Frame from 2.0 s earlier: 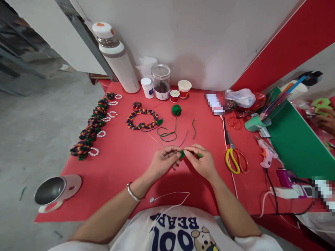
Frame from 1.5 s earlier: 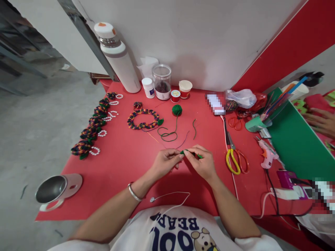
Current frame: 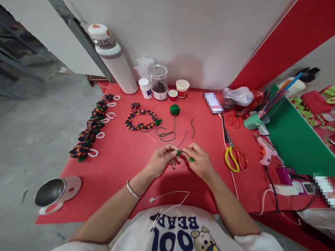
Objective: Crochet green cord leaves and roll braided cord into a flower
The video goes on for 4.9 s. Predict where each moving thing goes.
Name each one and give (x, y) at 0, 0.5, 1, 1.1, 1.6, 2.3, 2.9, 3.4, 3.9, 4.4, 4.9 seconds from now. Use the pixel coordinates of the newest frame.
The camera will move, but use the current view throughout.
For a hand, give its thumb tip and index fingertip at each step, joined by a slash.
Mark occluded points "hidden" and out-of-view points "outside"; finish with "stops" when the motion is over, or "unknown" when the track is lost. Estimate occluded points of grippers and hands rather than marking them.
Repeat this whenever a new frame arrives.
green-handled crochet hook: (190, 159) (191, 159) (190, 162) (193, 159) (196, 152) (198, 152) (202, 152) (197, 146) (198, 147) (197, 148) (199, 152)
small green crocheted leaf: (178, 153) (178, 152) (178, 152) (177, 150) (178, 154) (178, 151) (173, 148) stops
left hand: (179, 152)/(177, 152) (180, 151)/(177, 152) (179, 152)/(178, 149) (178, 153)/(176, 148) (181, 157)/(178, 152) (179, 152)/(177, 151) (174, 148)/(173, 147) stops
right hand: (185, 153)/(179, 151) (182, 155)/(179, 153) (186, 154)/(179, 153) (186, 153)/(181, 151) (183, 156)/(184, 148) (183, 154)/(183, 152) (210, 141)/(193, 149) (204, 141)/(194, 145) (203, 143)/(194, 146) (202, 145)/(191, 147) (204, 144)/(195, 152)

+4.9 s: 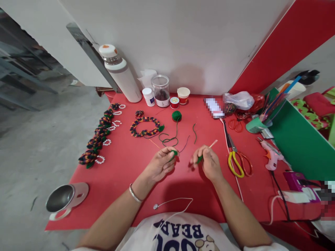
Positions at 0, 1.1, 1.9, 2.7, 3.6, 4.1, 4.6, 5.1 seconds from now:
green-handled crochet hook: (201, 158) (197, 159) (192, 164) hidden (207, 160) (208, 162) (212, 165) (199, 161)
small green crocheted leaf: (175, 153) (181, 156) (181, 156) (176, 154) (178, 158) (178, 159) (178, 159) (179, 162)
left hand: (175, 154)/(175, 152) (183, 158)/(183, 157) (183, 158)/(182, 157) (178, 153)/(177, 154) (180, 158)/(179, 159) (180, 158)/(180, 160) stops
right hand: (205, 149)/(197, 157) (186, 158)/(183, 161) (186, 161)/(181, 159) (192, 156)/(184, 151) (201, 153)/(192, 161) (201, 155)/(191, 163) (203, 158)/(192, 167) (187, 160)/(187, 160)

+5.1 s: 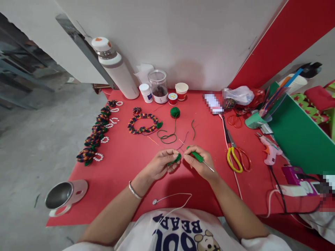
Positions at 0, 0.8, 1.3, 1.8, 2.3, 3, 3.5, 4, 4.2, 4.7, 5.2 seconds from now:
green-handled crochet hook: (197, 157) (195, 155) (195, 151) (205, 160) (206, 161) (207, 163) (205, 165) (205, 166) (203, 166) (200, 169) (198, 168)
small green crocheted leaf: (177, 158) (182, 157) (175, 154) (176, 159) (176, 160) (176, 160) (176, 159) (179, 158) (180, 156) (180, 152) (179, 154)
left hand: (179, 155)/(178, 158) (182, 157)/(180, 159) (176, 152)/(175, 156) (178, 156)/(178, 160) (178, 157)/(179, 161) (177, 157)/(180, 162) (176, 156)/(177, 160) (176, 153)/(179, 152) (173, 149)/(176, 148) (178, 152)/(178, 151) (175, 149)/(175, 152)
right hand: (185, 156)/(185, 156) (182, 155)/(184, 154) (195, 150)/(187, 147) (196, 150)/(190, 162) (195, 152)/(189, 165) (193, 155)/(188, 169) (191, 156)/(185, 168) (191, 156)/(184, 165) (190, 156)/(185, 165) (187, 158)/(182, 163) (185, 159)/(180, 163)

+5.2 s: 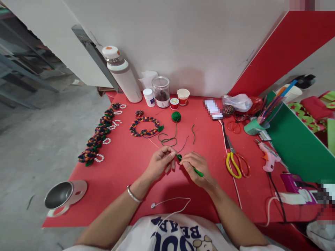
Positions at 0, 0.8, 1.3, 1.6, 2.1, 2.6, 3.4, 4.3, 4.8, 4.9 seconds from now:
green-handled crochet hook: (198, 172) (194, 179) (192, 181) (191, 181) (193, 179) (192, 182) (192, 180) stops
left hand: (176, 152)/(175, 155) (175, 153)/(174, 156) (175, 157)/(175, 155) (176, 156)/(176, 155) (180, 159)/(179, 156) (177, 162)/(180, 161) (175, 156)/(175, 155) stops
right hand: (185, 162)/(180, 167) (178, 175)/(175, 166) (175, 173)/(172, 164) (176, 169)/(173, 160) (179, 168)/(177, 161) (177, 172)/(176, 165) (180, 169)/(177, 162) stops

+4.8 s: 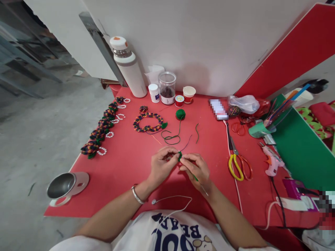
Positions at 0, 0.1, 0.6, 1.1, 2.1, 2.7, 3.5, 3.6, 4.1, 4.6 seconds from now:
green-handled crochet hook: (195, 178) (196, 177) (203, 166) (202, 158) (196, 165) (206, 167) (205, 166) (204, 166) (195, 170) (195, 175)
small green crocheted leaf: (180, 156) (179, 157) (177, 157) (181, 164) (182, 158) (181, 155) (181, 155) (181, 155) (181, 152) (179, 155)
left hand: (179, 154)/(179, 155) (179, 153)/(178, 154) (181, 155)/(177, 156) (184, 160)/(180, 160) (184, 156)/(181, 155) (184, 153)/(180, 151) (182, 154)/(183, 153) (181, 153)/(183, 154) (180, 154)/(179, 155) (174, 156)/(185, 147)
right hand: (183, 166)/(180, 159) (183, 167)/(180, 160) (190, 161)/(184, 160) (195, 157)/(187, 157) (187, 156)/(185, 156) (196, 159)/(188, 158) (192, 156)/(186, 159) (191, 156)/(186, 158) (186, 161)/(180, 154) (182, 168)/(175, 163)

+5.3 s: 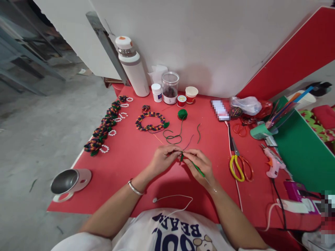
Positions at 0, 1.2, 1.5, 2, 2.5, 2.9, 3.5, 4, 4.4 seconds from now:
green-handled crochet hook: (198, 169) (201, 166) (197, 169) (203, 168) (201, 166) (204, 168) (202, 172) (194, 177) (197, 175)
left hand: (180, 152)/(184, 154) (179, 150)/(180, 154) (182, 153)/(182, 157) (188, 161)/(183, 152) (185, 156)/(186, 154) (182, 152)/(180, 156) (182, 152)/(179, 155) (185, 155)/(182, 158) (183, 156)/(182, 149)
right hand: (187, 161)/(181, 154) (187, 160)/(183, 159) (184, 162)/(179, 159) (189, 159)/(186, 157) (188, 160)/(185, 156) (187, 166)/(185, 162) (186, 164)/(184, 160) (181, 166)/(176, 161) (185, 163)/(181, 158)

